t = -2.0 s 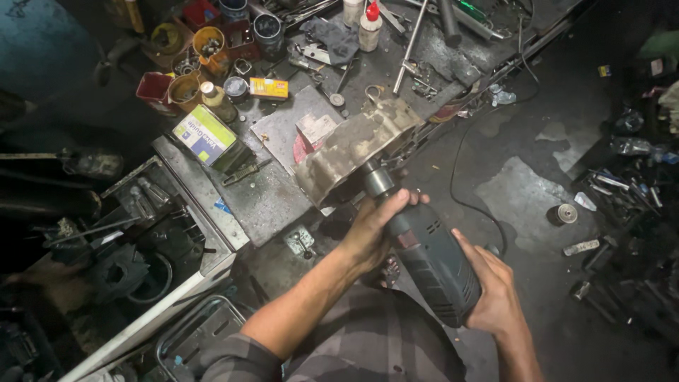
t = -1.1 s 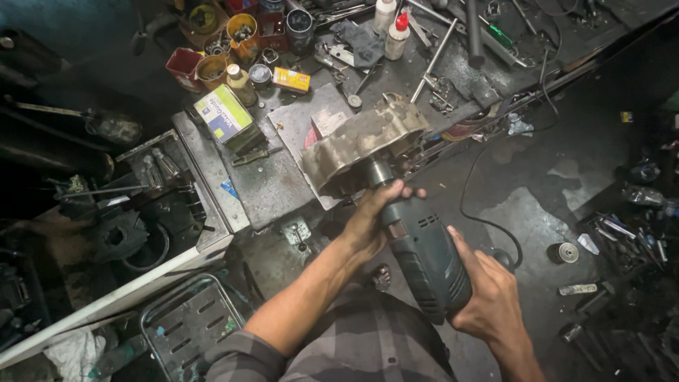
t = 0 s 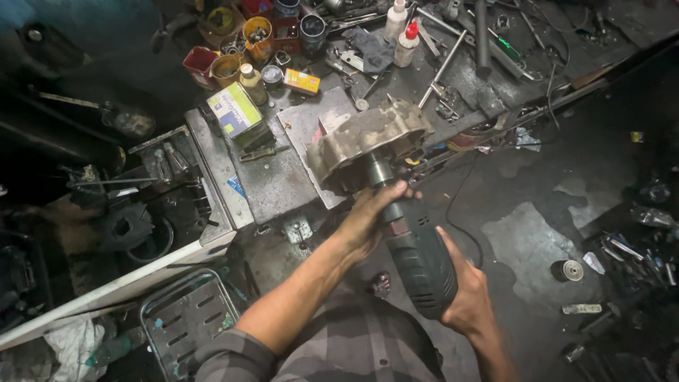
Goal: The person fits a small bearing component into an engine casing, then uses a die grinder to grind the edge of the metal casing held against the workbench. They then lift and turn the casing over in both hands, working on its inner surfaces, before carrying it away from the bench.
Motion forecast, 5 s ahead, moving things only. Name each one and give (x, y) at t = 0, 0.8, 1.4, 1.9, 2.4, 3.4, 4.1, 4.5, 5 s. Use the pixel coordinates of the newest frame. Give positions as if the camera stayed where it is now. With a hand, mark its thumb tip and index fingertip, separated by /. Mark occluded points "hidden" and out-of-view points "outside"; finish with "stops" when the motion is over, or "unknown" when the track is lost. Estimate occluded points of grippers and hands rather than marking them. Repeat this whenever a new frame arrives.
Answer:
grey electric drill with grinding bit: (415, 246) (430, 290) (415, 261) (421, 248) (427, 242) (419, 242) (418, 244) (423, 244) (424, 244)
left hand: (400, 184)/(405, 181) (424, 235)/(433, 232) (402, 212)/(408, 187) (402, 187)/(408, 191) (400, 180)/(404, 182) (396, 181)/(407, 186) stops
right hand: (420, 289)/(442, 227) (429, 332)/(461, 289) (421, 313)/(450, 255) (437, 295)/(452, 229) (449, 287)/(458, 221) (439, 283)/(448, 223) (434, 289)/(448, 230) (430, 289)/(447, 227) (436, 286)/(449, 224)

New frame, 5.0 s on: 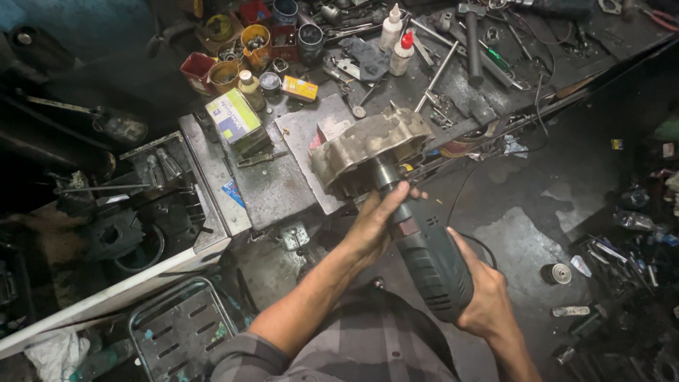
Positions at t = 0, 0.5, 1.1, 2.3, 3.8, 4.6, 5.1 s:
grey electric drill with grinding bit: (428, 247) (434, 244) (438, 243) (437, 265) (427, 248) (426, 244) (442, 290)
left hand: (404, 185)/(412, 191) (407, 182)/(416, 187) (410, 180)/(420, 185) (415, 205)/(424, 208) (403, 184)/(407, 190) (401, 182)/(409, 188) (433, 241)/(436, 220)
right hand: (440, 289)/(451, 228) (450, 287)/(459, 223) (459, 285)/(465, 220) (446, 310)/(462, 250) (446, 288)/(456, 224) (447, 285)/(455, 219) (441, 331)/(471, 274)

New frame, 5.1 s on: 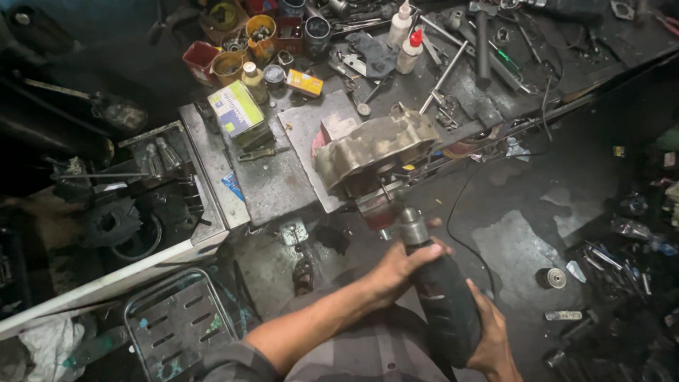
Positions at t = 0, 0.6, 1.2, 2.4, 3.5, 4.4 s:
grey electric drill with grinding bit: (441, 296) (421, 307) (394, 328) (423, 270) (421, 258) (426, 256)
left hand: (435, 248)/(438, 226) (442, 250)/(439, 251) (427, 282)/(425, 285) (418, 221)/(420, 213) (411, 197)/(413, 185) (418, 199)/(418, 184)
right hand: (438, 336)/(471, 281) (411, 339)/(453, 304) (367, 355)/(423, 338) (428, 311)/(452, 259) (438, 315)/(449, 243) (431, 297)/(452, 239)

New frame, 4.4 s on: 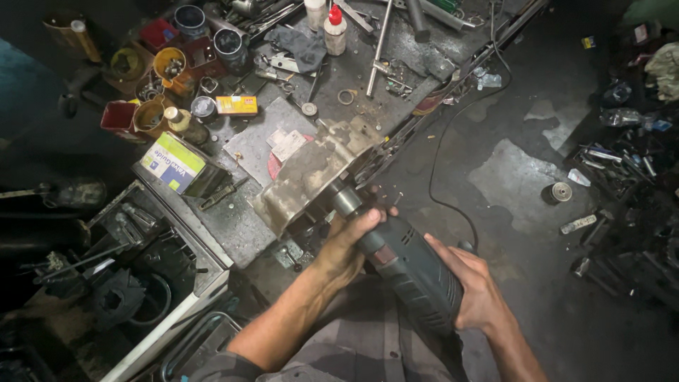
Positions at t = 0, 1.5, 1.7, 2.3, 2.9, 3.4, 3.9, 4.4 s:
grey electric drill with grinding bit: (407, 265) (429, 317) (425, 329) (399, 348) (396, 346) (437, 321) (429, 306) (437, 293)
left hand: (376, 215)/(376, 190) (413, 243)/(434, 254) (426, 258)/(442, 266) (417, 281)/(420, 281) (411, 285)/(416, 278) (162, 286)/(209, 305) (277, 141)/(301, 144) (292, 144)/(309, 143)
right hand: (429, 300)/(430, 235) (445, 355)/(459, 284) (438, 347)/(461, 294) (412, 366)/(442, 315) (397, 357)/(439, 315) (412, 363)/(462, 314) (414, 355)/(455, 302) (422, 344)/(458, 293)

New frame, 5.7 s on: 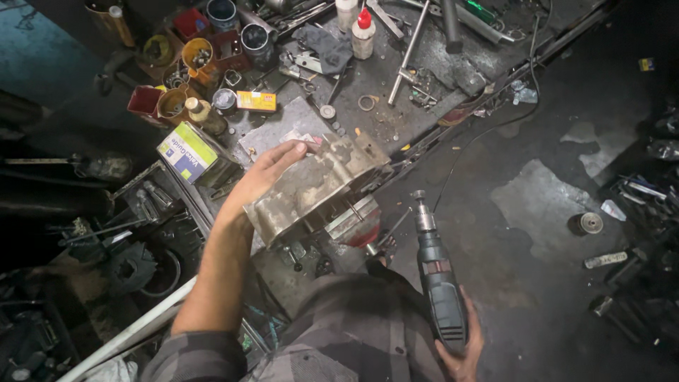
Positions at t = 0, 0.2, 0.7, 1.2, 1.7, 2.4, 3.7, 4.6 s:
grey electric drill with grinding bit: (438, 277) (441, 268) (452, 225) (427, 123) (387, 32) (391, 42) stops
thin steel vise handle: (394, 228) (394, 228) (394, 228) (394, 228) (394, 228) (394, 228) (387, 240) (344, 272)
left hand: (301, 148)/(317, 151) (302, 148)/(318, 153) (215, 150)/(269, 129) (287, 195)/(282, 161) (287, 201)/(283, 171) (283, 217)/(267, 154) (294, 222)/(264, 182) (279, 223)/(258, 179)
right hand: (426, 331)/(465, 278) (431, 321)/(468, 267) (444, 269)/(480, 219) (442, 149)/(439, 98) (401, 63)/(380, 6) (426, 132)/(429, 120) (419, 214)/(423, 242) (279, 304)/(276, 296)

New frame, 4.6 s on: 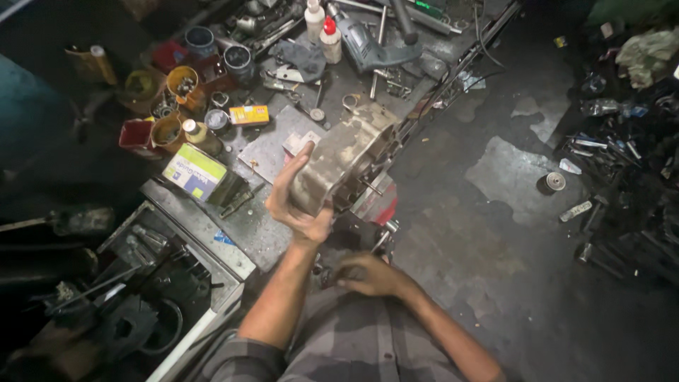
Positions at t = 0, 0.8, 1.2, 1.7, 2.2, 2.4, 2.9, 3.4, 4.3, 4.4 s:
metal engine casing: (342, 157) (453, 136) (486, 153) (500, 175) (486, 176) (473, 188) (472, 178) (468, 171) (474, 178) (475, 178)
left hand: (326, 194)/(303, 154) (396, 117)/(394, 74) (441, 126)/(439, 84) (474, 160)/(467, 109) (456, 154)/(460, 105) (449, 153)/(459, 107) (466, 116)/(467, 76) (446, 105)/(441, 84) (410, 121)/(416, 104) (407, 124)/(414, 108)
right hand: (331, 282)/(326, 276) (502, 182)/(554, 151) (531, 200)/(559, 186) (517, 211)/(549, 195) (495, 238)/(501, 220) (490, 259)/(481, 248) (478, 262)/(478, 245) (513, 250)/(533, 227) (574, 235)/(577, 211) (585, 234)/(585, 205)

